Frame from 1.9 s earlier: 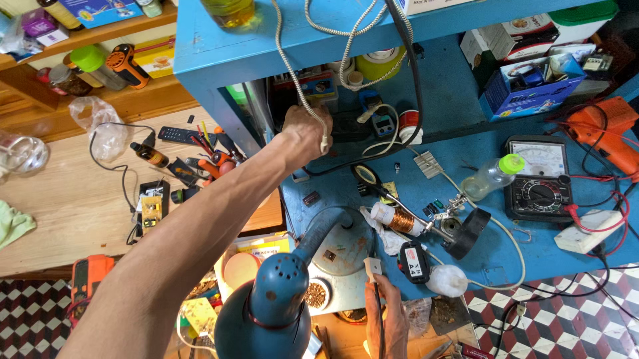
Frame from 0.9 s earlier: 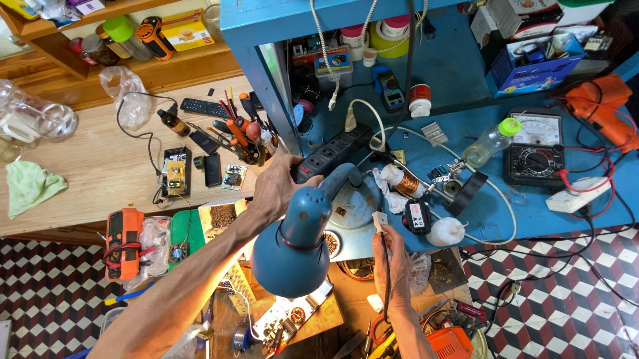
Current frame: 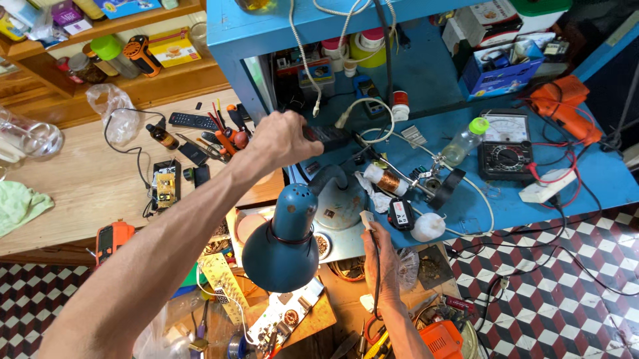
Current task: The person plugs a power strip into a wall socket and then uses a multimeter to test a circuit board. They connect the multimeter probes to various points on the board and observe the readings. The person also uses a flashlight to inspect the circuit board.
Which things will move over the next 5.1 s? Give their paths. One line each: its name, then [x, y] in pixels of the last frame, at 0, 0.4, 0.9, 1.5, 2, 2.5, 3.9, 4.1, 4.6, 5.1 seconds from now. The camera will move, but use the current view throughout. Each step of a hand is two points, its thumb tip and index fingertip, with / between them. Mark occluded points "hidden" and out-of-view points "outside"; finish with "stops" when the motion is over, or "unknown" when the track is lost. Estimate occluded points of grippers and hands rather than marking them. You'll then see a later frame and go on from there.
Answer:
black power strip: [327, 137] [340, 101] [354, 82] [383, 147] [361, 204] [374, 198] [384, 204] [383, 206] [384, 202] [388, 200]
white plug with black cord: [366, 219] [364, 217] [357, 210] [373, 214] [387, 217] [401, 214] [448, 277] [404, 235] [388, 218] [389, 218]
left hand: [317, 145]/[299, 133] [339, 118]/[326, 109] [350, 93]/[329, 97] [388, 174]/[361, 166] [380, 236]/[345, 225] [401, 231]/[381, 213] [400, 251]/[377, 233] [405, 272]/[379, 250] [408, 267]/[399, 237] [412, 268]/[404, 236]
right hand: [367, 237]/[372, 225] [367, 231]/[369, 216] [354, 226]/[356, 208] [375, 234]/[376, 223] [386, 240]/[388, 218] [407, 233]/[404, 213] [464, 287]/[463, 274] [422, 239]/[420, 228] [401, 207]/[404, 202] [400, 209]/[402, 202]

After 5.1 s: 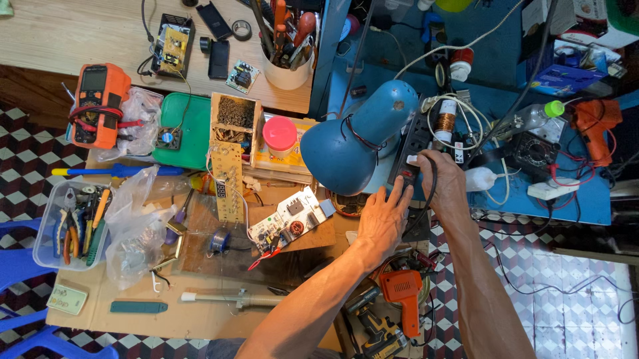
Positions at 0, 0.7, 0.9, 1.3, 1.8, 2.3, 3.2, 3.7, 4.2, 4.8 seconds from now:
black power strip: [412, 146] [410, 153] [412, 149] [413, 134] [414, 166] stops
white plug with black cord: [413, 161] [410, 159] [411, 158] [413, 148] [410, 167] [405, 183] stops
left hand: [403, 215]/[409, 185] [396, 219]/[410, 185] [396, 214]/[408, 184] [394, 205]/[406, 176] [404, 245]/[404, 223] [290, 357]/[293, 347] [234, 308]/[229, 290] [238, 300]/[236, 288] [233, 294]/[231, 288] [234, 294]/[232, 288]
right hand: [421, 158]/[423, 153] [415, 160]/[416, 155] [412, 162]/[411, 154] [413, 152]/[416, 144] [417, 165]/[417, 162] [438, 241]/[448, 226] [279, 348]/[282, 333] [276, 345]/[279, 330] [278, 341]/[282, 327] [280, 340]/[284, 327]

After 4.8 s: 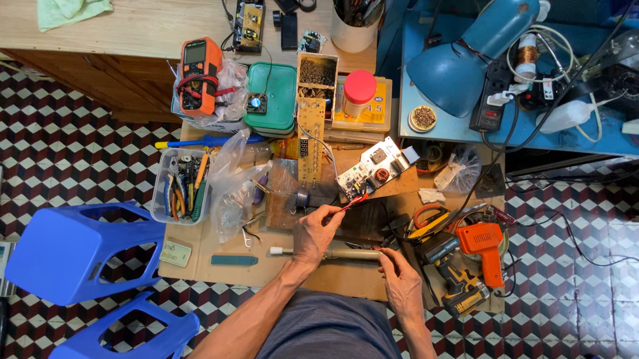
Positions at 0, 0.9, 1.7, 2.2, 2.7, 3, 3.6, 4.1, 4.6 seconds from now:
white and green circuit board: [374, 170] [376, 170] [381, 178] [383, 187] [380, 183] [378, 186] [377, 179] [382, 173] [380, 175]
left hand: [342, 213]/[337, 210] [345, 213]/[341, 211] [338, 212]/[335, 209] [334, 212]/[332, 208] [333, 208]/[331, 205] [332, 210]/[329, 206] [326, 184]/[325, 183] [320, 169]/[322, 175] [363, 195]/[363, 196]
right hand: [383, 257]/[381, 252] [423, 161]/[421, 152] [426, 177]/[427, 173] [429, 206]/[431, 189] [429, 197]/[422, 183] [428, 200]/[423, 189] [430, 189]/[429, 174] [433, 178]/[431, 165] [431, 178]/[431, 165]

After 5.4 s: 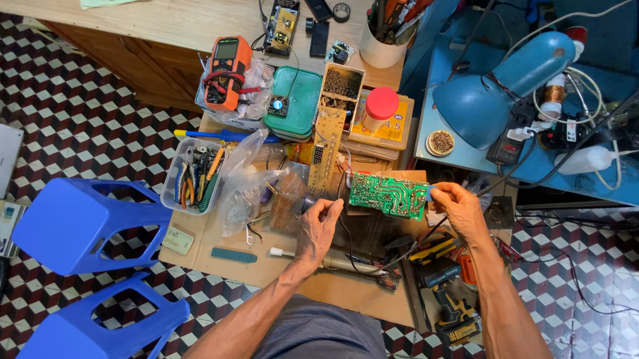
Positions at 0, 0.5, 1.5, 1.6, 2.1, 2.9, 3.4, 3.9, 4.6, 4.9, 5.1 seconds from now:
orange digital multimeter: [227, 73] [227, 73] [227, 73] [227, 73] [222, 71] [222, 158] [329, 289] [353, 351] [342, 334] [350, 352] [321, 328]
left hand: [340, 203]/[337, 211] [345, 217]/[340, 219] [304, 224]/[304, 236] [276, 225]/[275, 225] [232, 96]/[191, 80] [232, 220]/[170, 169] outside/[304, 352] outside outside outside outside/[316, 329]
right hand: [434, 190]/[433, 188] [431, 184]/[430, 179] [405, 264]/[399, 268] [382, 266]/[384, 254] unknown

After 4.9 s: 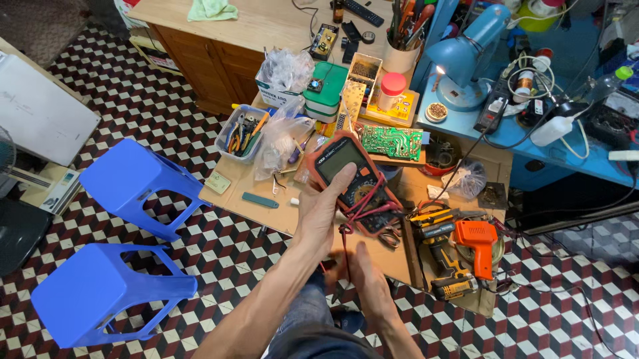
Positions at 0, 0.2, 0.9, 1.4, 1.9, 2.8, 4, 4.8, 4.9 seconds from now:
orange digital multimeter: [353, 183] [334, 181] [344, 194] [372, 223] [373, 221] [359, 202] [330, 204] [299, 173] [300, 170]
red multimeter probe: hidden [417, 218] hidden hidden hidden hidden [421, 228] [408, 259] [407, 259]
left hand: [352, 171]/[348, 158] [337, 164]/[334, 156] [340, 174]/[338, 171] [371, 204]/[365, 205] [368, 217]/[357, 212] [351, 233]/[357, 216] [307, 201]/[312, 202] [303, 157]/[298, 166] [305, 153]/[302, 162]
right hand: [370, 247]/[350, 245] [414, 244]/[402, 241] [424, 258]/[424, 249] [377, 242]/[384, 241] [385, 238]/[389, 243] [374, 207]/[381, 211] [425, 235]/[428, 237] [405, 265]/[407, 268] [403, 266]/[406, 270]

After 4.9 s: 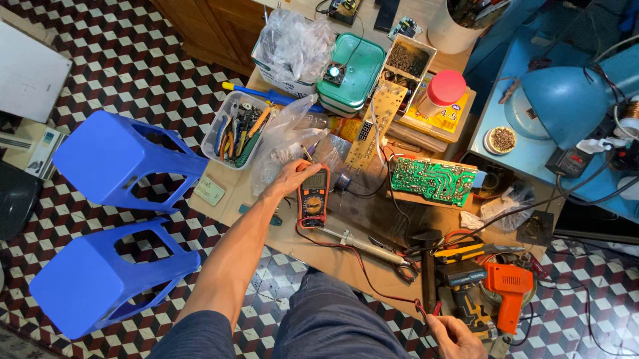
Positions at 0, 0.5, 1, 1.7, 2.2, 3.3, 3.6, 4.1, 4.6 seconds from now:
blue solder spool: [342, 182] [347, 185] [388, 243] [404, 227] stops
red multimeter probe: [436, 309] [437, 309] [440, 318] [470, 292] [496, 270] [423, 236] [414, 228] [458, 246] [386, 214]
black multimeter probe: hidden hidden hidden hidden [514, 285] [438, 249] [431, 233] [467, 259] [505, 234]
left hand: [321, 167]/[315, 171] [355, 192]/[340, 186] [383, 238]/[374, 245] [475, 319]/[449, 347] [491, 340]/[497, 342] [434, 244]/[447, 251] [428, 239]/[436, 243] [465, 259]/[467, 259] [398, 222]/[384, 200]
right hand: [431, 319]/[433, 320] [416, 314]/[418, 319] [425, 328]/[421, 334] [371, 330]/[387, 329] [449, 348]/[454, 343] [422, 291]/[403, 291] [455, 273]/[448, 259] [467, 269]/[475, 248] [501, 237]/[501, 227]

